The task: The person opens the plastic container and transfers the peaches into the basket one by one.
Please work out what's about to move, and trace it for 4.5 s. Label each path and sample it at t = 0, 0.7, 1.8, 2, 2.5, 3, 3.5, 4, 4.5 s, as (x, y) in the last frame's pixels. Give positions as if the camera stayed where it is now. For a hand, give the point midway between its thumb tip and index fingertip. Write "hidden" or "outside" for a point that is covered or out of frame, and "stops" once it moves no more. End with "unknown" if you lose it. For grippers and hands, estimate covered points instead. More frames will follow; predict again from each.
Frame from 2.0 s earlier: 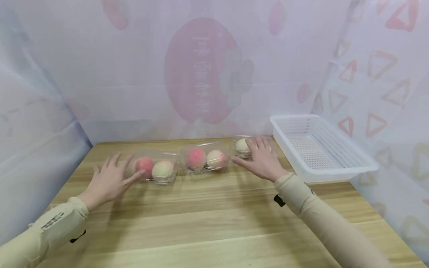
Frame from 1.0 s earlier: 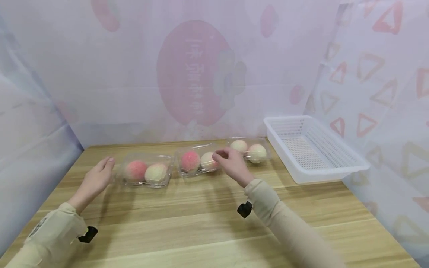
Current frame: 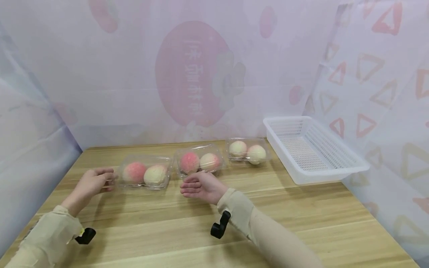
clear plastic clamshell container: (145, 173) (145, 173) (144, 173) (143, 173) (144, 173) (140, 176) (138, 178) (141, 180) (157, 184)
pale yellow peach: (155, 176) (155, 176) (156, 176) (155, 176) (155, 176) (152, 179) (151, 179) (155, 179) (172, 184)
left hand: (110, 171) (111, 174) (113, 175) (113, 175) (113, 174) (109, 179) (105, 183) (109, 189) (120, 193)
right hand: (179, 180) (164, 184) (159, 182) (158, 183) (158, 183) (155, 186) (155, 186) (161, 186) (183, 193)

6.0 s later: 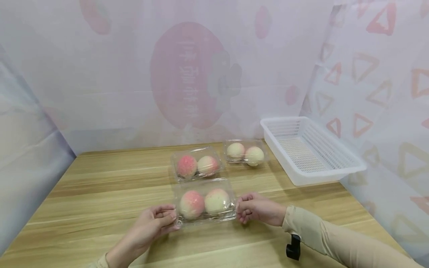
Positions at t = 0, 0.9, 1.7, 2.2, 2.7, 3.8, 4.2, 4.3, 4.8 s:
left hand: (171, 212) (178, 207) stops
right hand: (232, 211) (212, 203) (202, 208) (202, 207) (202, 205) (200, 209) stops

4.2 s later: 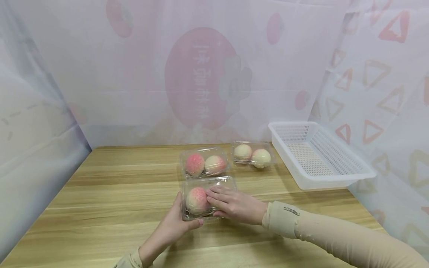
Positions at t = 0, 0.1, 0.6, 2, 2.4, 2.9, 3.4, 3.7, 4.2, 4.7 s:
right hand: (205, 206) (205, 206) (205, 206) (205, 201) (204, 201) (204, 200) (204, 198) (204, 195) (204, 191) (203, 178)

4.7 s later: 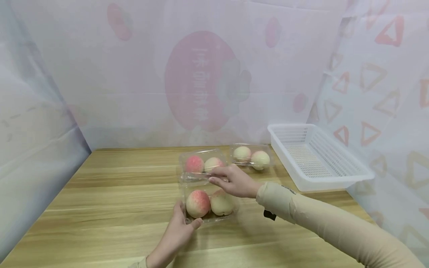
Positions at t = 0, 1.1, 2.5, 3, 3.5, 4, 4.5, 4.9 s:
right hand: (202, 179) (203, 161) (225, 152) (232, 160) (218, 189) (217, 193) (217, 198) (216, 203)

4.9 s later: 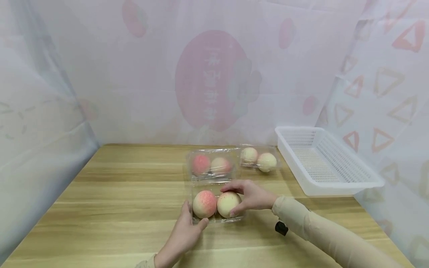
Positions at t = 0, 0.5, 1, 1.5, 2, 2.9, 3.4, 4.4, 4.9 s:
pale yellow peach: (229, 205) (228, 205) (229, 205) (229, 205) (229, 205) (229, 206) (229, 204) (230, 191) (234, 187)
right hand: (221, 202) (219, 204) (218, 205) (218, 205) (218, 205) (219, 205) (219, 203) (221, 190) (224, 186)

